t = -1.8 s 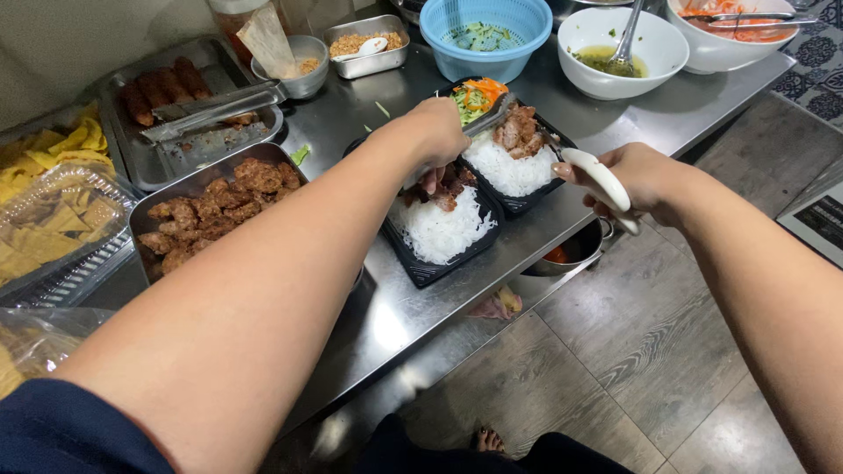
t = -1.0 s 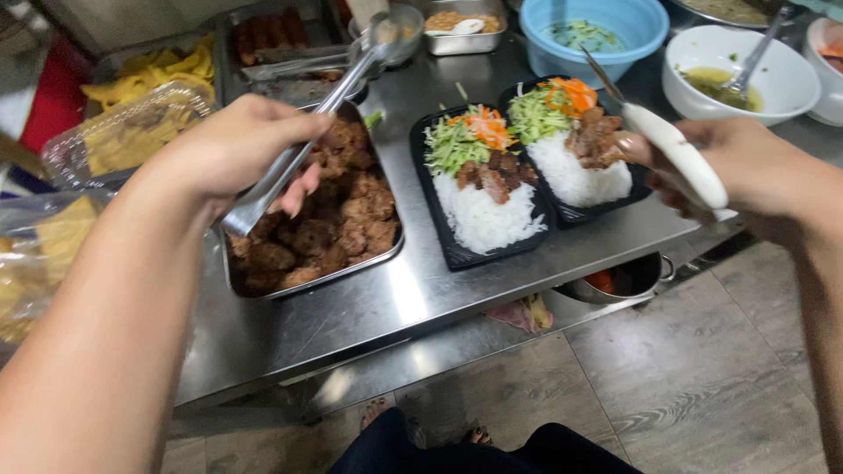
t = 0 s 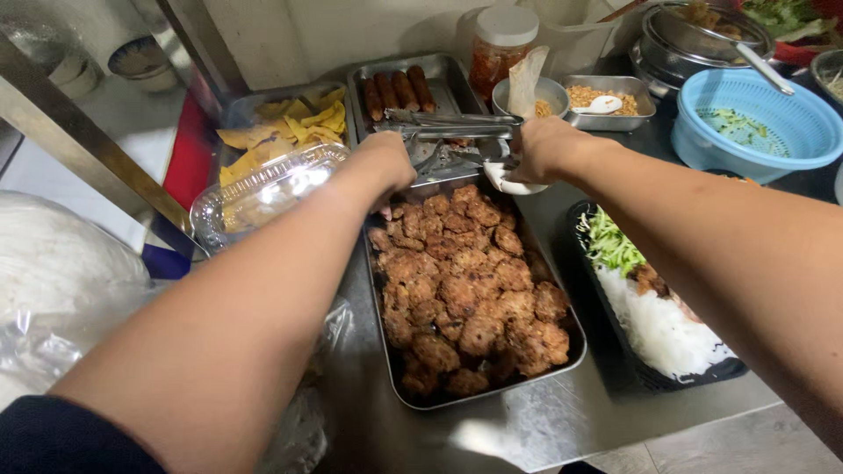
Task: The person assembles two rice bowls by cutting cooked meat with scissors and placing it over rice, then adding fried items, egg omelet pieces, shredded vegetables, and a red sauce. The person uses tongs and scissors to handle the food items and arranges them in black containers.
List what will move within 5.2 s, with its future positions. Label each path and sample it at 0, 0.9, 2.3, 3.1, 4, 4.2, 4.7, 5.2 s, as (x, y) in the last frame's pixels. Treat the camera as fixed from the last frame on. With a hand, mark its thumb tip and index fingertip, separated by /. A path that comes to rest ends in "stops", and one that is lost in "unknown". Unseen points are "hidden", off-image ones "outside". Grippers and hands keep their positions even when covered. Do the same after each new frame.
white-handled kitchen scissors: (498, 171) hidden (463, 151) stops
metal serving tongs: (419, 158) (546, 96) outside (761, 46) outside outside outside (769, 29)
white-handled mesh strainer of spring rolls: (709, 34) (709, 34) (754, 27) (663, 60) (774, 129) (780, 106) (714, 51) (705, 27)
pale golden fried roll: hidden hidden hidden (642, 68) (711, 245) stops
left hand: (404, 177)/(395, 164) (544, 84)/(546, 106) (687, 122)/(699, 150) (602, 166)/(617, 195) (644, 234)/(649, 268) (636, 223)/(642, 258) (607, 179)/(616, 217) (630, 136)/(646, 179)
right hand: (505, 183)/(520, 157) (577, 88)/(545, 123) (721, 25)/(750, 6) (788, 102)/(782, 95) outside outside outside (782, 49)/(801, 32)

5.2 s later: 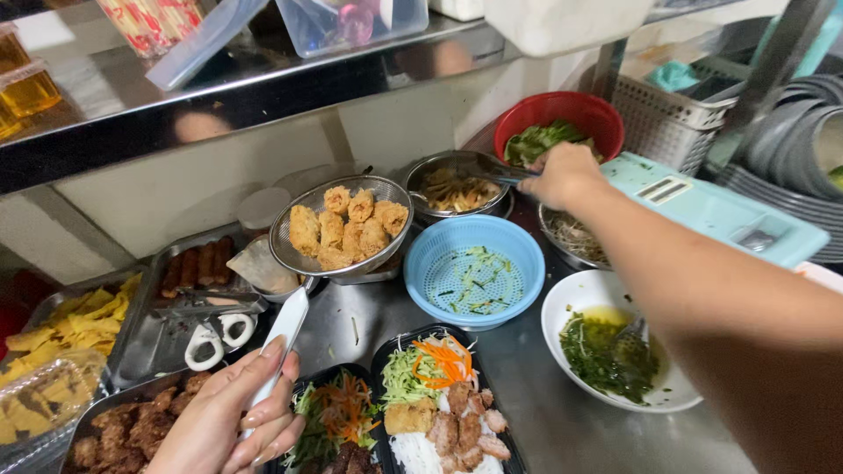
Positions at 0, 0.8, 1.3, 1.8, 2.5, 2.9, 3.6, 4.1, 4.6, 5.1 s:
metal serving tongs: (507, 174) (457, 163) (475, 173) (508, 191) (531, 447) (503, 458) (444, 428) (445, 445) (534, 203) (519, 171)
white-handled mesh strainer of spring rolls: (341, 226) (330, 220) (332, 210) (330, 242) (286, 301) (276, 319) (276, 349) (273, 322) (297, 275) (362, 212)
golden crumbed fried roll: hidden hidden hidden (443, 180) (434, 368) (440, 410) (438, 405) (430, 460) (424, 465) (424, 465)
left hand: (270, 338)/(290, 377) (265, 331)/(285, 359) (256, 327)/(276, 352) (259, 360)/(279, 392) (245, 376)/(250, 403) (243, 394)/(248, 423) (235, 435)/(243, 468) (228, 419)/(239, 448) (251, 359)/(257, 387) (318, 296)/(328, 319)
right hand: (520, 190)/(537, 172) (480, 177)/(478, 172) (502, 183)/(498, 184) (538, 210)/(539, 186) outside/(608, 441) outside/(562, 434) (493, 394)/(488, 371) (518, 452)/(494, 385) (594, 209)/(614, 211) (536, 167)/(560, 147)

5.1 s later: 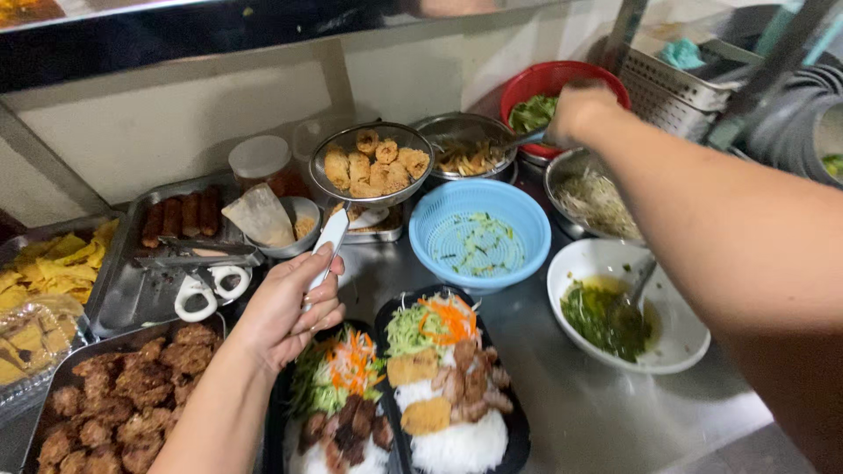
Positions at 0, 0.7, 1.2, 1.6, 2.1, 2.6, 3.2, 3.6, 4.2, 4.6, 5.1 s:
metal serving tongs: (524, 138) (510, 138) (495, 134) (498, 156) (496, 147) (554, 297) (534, 335) (515, 308) (555, 364) (514, 451) outside
white-handled mesh strainer of spring rolls: (373, 162) (369, 149) (344, 166) (337, 163) (331, 166) (306, 207) (285, 260) (273, 262) (263, 251) (281, 252) (287, 251)
pale fried roll piece: hidden hidden hidden hidden (442, 142) (433, 265) (425, 368) (414, 372) (415, 386) stops
left hand: (322, 248)/(332, 272) (324, 228)/(335, 252) (297, 252)/(308, 276) (294, 249)/(304, 272) (288, 247)/(298, 271) (261, 275)/(266, 299) (236, 338)/(239, 367) (227, 343)/(233, 371) (215, 335)/(221, 364) (235, 332)/(241, 363) (236, 330)/(241, 360)
right hand: (543, 135)/(568, 116) (534, 136)/(543, 145) (513, 141)/(535, 120) (513, 166)/(532, 168) (534, 153)/(540, 149) (623, 339)/(619, 327) (626, 345)/(609, 296) (567, 310)/(545, 266) (632, 406)/(615, 353) outside/(592, 465) outside

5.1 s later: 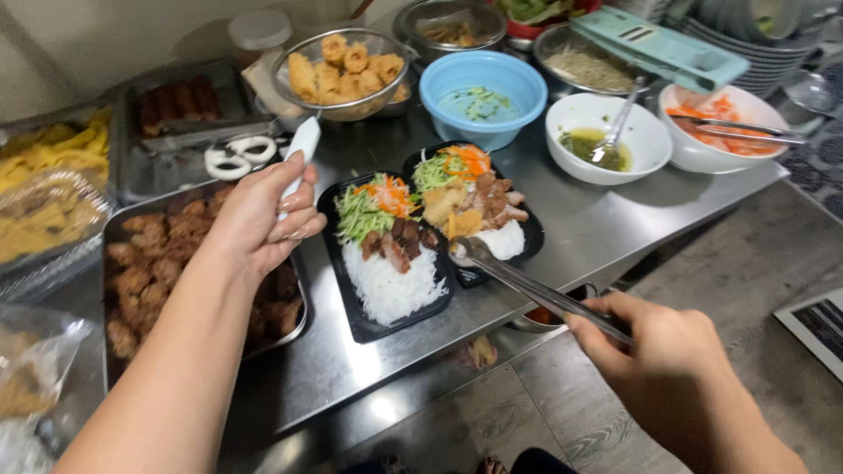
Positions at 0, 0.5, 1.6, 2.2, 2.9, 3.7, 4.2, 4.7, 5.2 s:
metal serving tongs: (540, 291) (503, 329) (463, 322) (508, 332) (562, 65) outside (412, 146) (394, 152) (409, 142)
white-handled mesh strainer of spring rolls: (341, 74) (345, 79) (360, 100) (368, 100) (371, 90) (372, 94) (312, 198) (309, 204) (330, 210)
short fried spring roll: hidden hidden hidden hidden hidden hidden hidden (316, 187) (346, 188)
fried spring roll: hidden hidden hidden hidden hidden hidden hidden (297, 176) (323, 173)
left hand: (298, 154)/(308, 179) (281, 151)/(285, 177) (297, 160)/(299, 183) (303, 159)/(304, 182) (306, 165)/(311, 191) (307, 189)/(316, 217) (240, 311)/(250, 339) (261, 306)/(273, 333) (291, 318)/(304, 343)
right hand: (582, 328)/(596, 323) (525, 369)/(549, 359) (471, 377)/(497, 361) (527, 397)/(532, 388) (585, 88)/(582, 103) (524, 8)/outside (462, 156)/(452, 129) (441, 159)/(430, 132) (457, 148)/(448, 133)

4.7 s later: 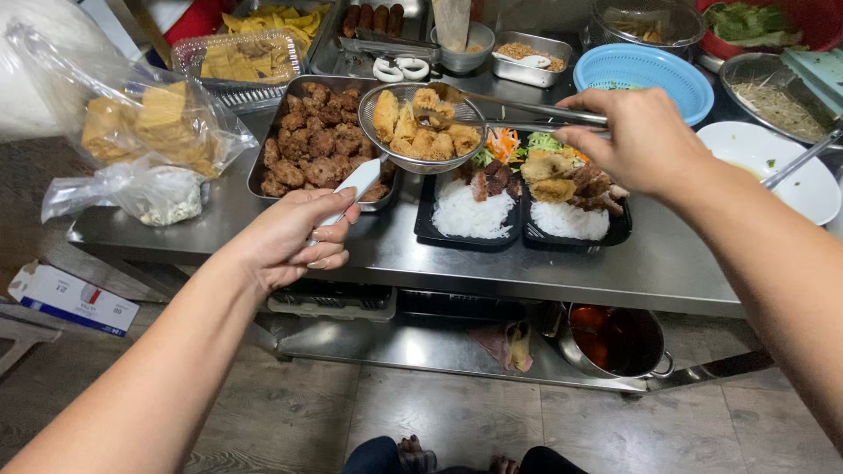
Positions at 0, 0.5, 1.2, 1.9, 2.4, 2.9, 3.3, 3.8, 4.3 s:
metal serving tongs: (520, 116) (541, 115) (523, 187) (543, 120) (530, 129) (515, 111) (585, 92) (527, 142) (656, 101)
white-handled mesh strainer of spring rolls: (423, 126) (445, 140) (361, 131) (391, 143) (395, 131) (412, 108) (367, 106) (367, 86) (416, 18)
short fried spring roll: (436, 115) (458, 123) (454, 183) (439, 209) stops
fried spring roll: (425, 100) (445, 105) (440, 166) (447, 169) stops
fried spring roll: hidden hidden (383, 134) (412, 144) (419, 139) (427, 101) (435, 95) (452, 151) (450, 156)
left hand: (348, 191)/(346, 216) (365, 211)/(364, 235) (292, 217)/(299, 243) (328, 230)/(334, 254) (329, 225)/(333, 253) (354, 200)/(358, 229) (308, 193)/(313, 219) (307, 175)/(314, 200) (337, 107)/(339, 134)
right hand: (563, 139)/(566, 110) (586, 137)/(585, 122) (578, 197)/(568, 217) (597, 142)/(593, 156) (572, 150)/(581, 129) (545, 123)/(555, 105) (633, 111)/(637, 92) (582, 143)/(566, 119) (742, 107)/(726, 99)

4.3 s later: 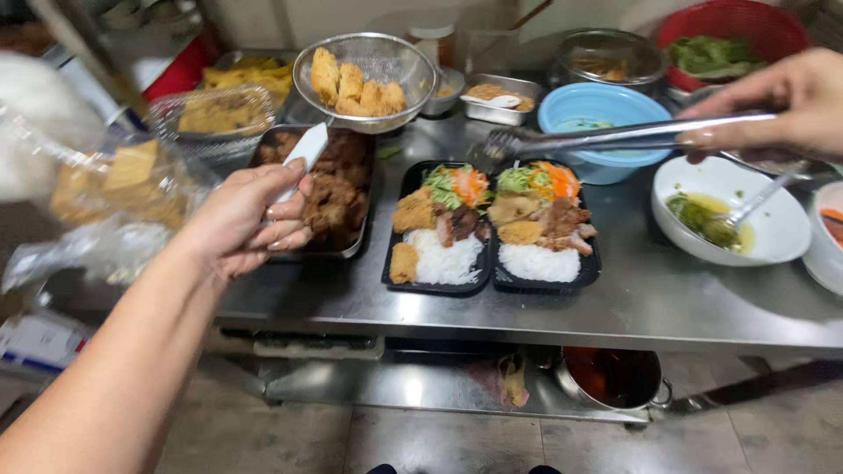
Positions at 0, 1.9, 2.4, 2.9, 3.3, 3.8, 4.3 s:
metal serving tongs: (619, 137) (550, 116) (525, 120) (514, 113) (471, 155) (485, 178) (508, 274)
white-handled mesh strainer of spring rolls: (365, 82) (602, 58) stops
right hand: (701, 142)/(686, 133) (586, 161)/(576, 169) (571, 169)/(563, 178) (550, 161)/(548, 162) (503, 185)/(515, 188) (527, 200)/(542, 209) (552, 298)/(577, 298)

